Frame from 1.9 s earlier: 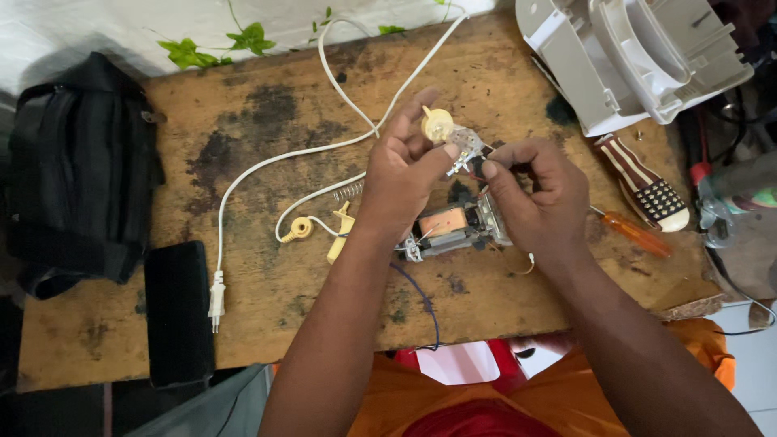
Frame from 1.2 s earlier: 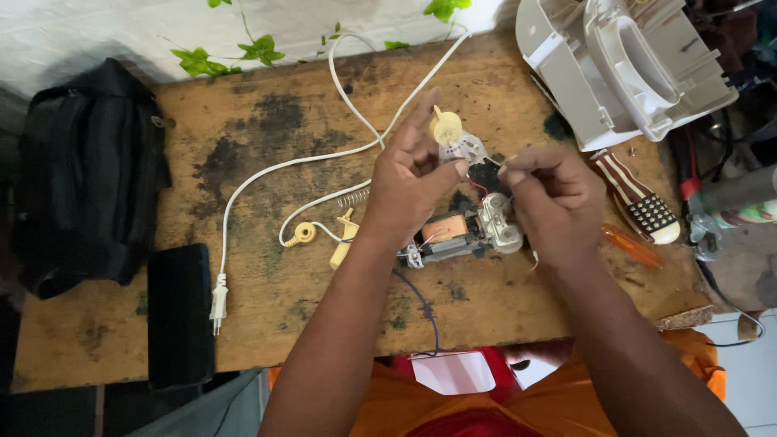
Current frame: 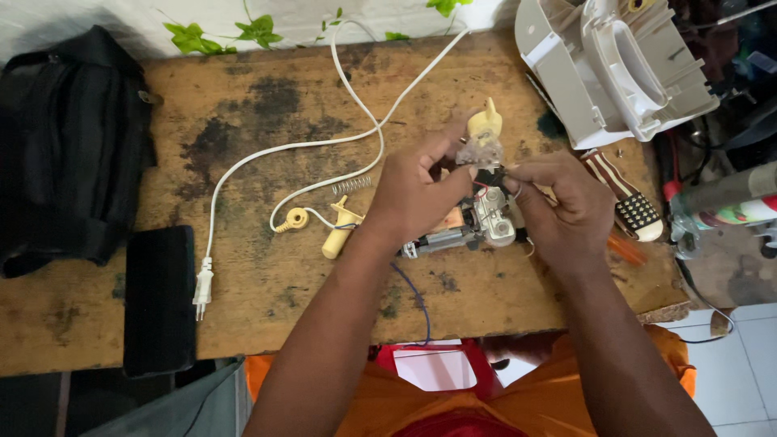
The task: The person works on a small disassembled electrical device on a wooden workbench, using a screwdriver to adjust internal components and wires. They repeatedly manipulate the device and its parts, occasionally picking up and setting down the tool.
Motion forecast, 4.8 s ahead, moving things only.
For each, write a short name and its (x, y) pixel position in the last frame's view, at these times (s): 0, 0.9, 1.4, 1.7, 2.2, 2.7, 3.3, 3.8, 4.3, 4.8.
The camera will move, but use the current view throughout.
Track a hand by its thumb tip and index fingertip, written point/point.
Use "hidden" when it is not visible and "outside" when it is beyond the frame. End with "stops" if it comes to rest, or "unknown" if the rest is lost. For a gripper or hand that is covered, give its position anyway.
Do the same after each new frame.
clear plastic switch assembly with yellow knob: (483, 143) (481, 131) (482, 135) (488, 140) (501, 141) (515, 159) (520, 164) stops
left hand: (471, 169)/(473, 110) (465, 159)/(466, 106) (465, 160)/(467, 113) (476, 161)/(482, 122) (482, 172)/(490, 127) (491, 177)/(511, 140) (501, 182)/(518, 145) (505, 188)/(520, 147) stops
right hand: (507, 177)/(511, 175) (529, 163)/(527, 155) (526, 247)/(523, 230) (524, 232)/(513, 223) (522, 233)/(511, 233) (537, 203)/(532, 203) (529, 188)/(539, 185) (521, 186)/(532, 177) (525, 192)/(541, 189) (524, 188)/(536, 188)

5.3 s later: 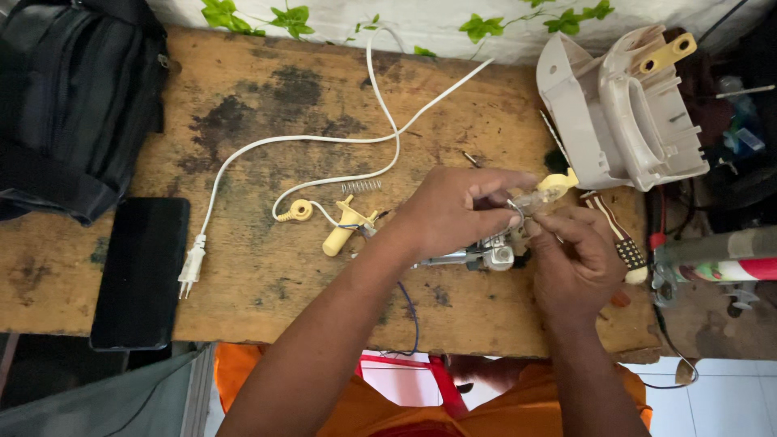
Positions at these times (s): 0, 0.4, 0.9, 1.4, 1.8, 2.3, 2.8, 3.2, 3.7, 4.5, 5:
clear plastic switch assembly with yellow knob: (535, 197) (535, 197) (537, 194) (536, 196) (523, 186) (525, 188) (527, 191) (535, 196) (537, 201) (531, 193) (528, 197)
right hand: (531, 220)/(544, 219) (533, 218)/(548, 218) (531, 217)/(540, 217) (528, 219)/(527, 223) (529, 234)/(533, 228) (529, 229)/(536, 221) (527, 221)/(535, 215) (539, 216)/(540, 214) (537, 222)/(541, 220) (538, 224)/(545, 220) (527, 216)/(538, 218)

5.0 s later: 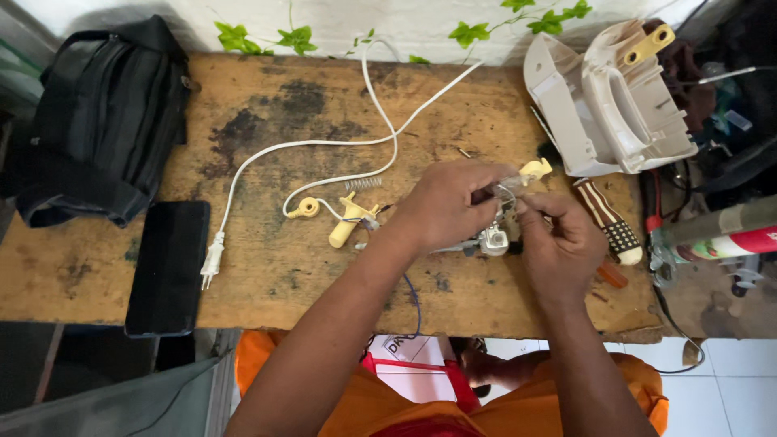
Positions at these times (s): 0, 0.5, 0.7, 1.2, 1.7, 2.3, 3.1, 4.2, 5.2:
left hand: (498, 207)/(510, 174) (491, 203)/(510, 185) (492, 204)/(493, 200) (488, 201)/(513, 180) stops

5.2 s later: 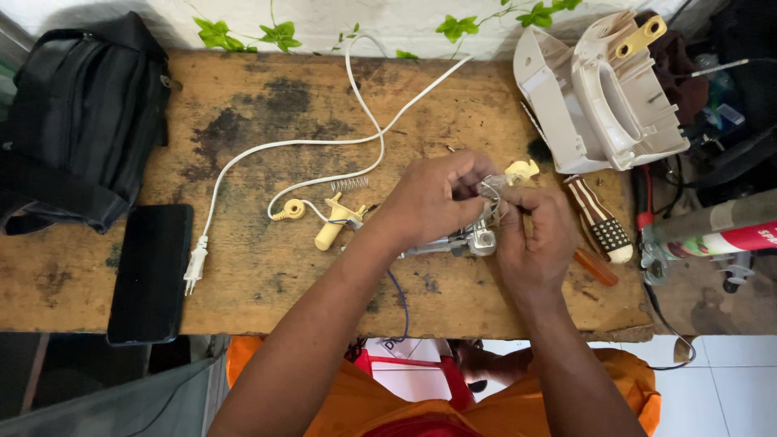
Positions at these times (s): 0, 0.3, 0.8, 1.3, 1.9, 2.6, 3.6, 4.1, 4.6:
left hand: (486, 205)/(497, 177) (486, 207)/(492, 178) (486, 207)/(493, 176) (479, 202)/(493, 174) (480, 203)/(486, 174) (484, 196)/(483, 166) (473, 190)/(491, 150) (473, 187)/(490, 147) (477, 193)/(497, 155)
right hand: (505, 196)/(507, 198) (499, 195)/(503, 199) (507, 195)/(507, 198) (499, 198)/(503, 201) (510, 197)/(516, 203) (511, 199)/(517, 202) (511, 206)/(519, 205) (508, 219)/(517, 220) (509, 205)/(516, 203)

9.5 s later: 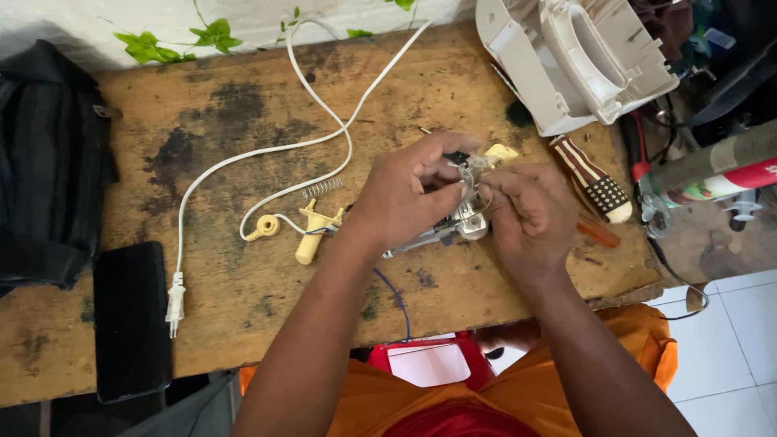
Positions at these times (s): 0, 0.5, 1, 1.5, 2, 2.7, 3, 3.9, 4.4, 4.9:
left hand: (465, 187)/(476, 135) (460, 187)/(473, 139) (461, 187)/(471, 140) (462, 184)/(468, 133) (461, 187)/(464, 129) (475, 181)/(476, 162) (476, 186)/(481, 163) (465, 185)/(473, 145) stops
right hand: (484, 182)/(486, 176) (484, 184)/(482, 178) (486, 188)/(482, 174) (487, 181)/(491, 174) (496, 181)/(499, 176) (497, 179)/(500, 178) (498, 180)/(502, 178) (490, 184)/(488, 184) stops

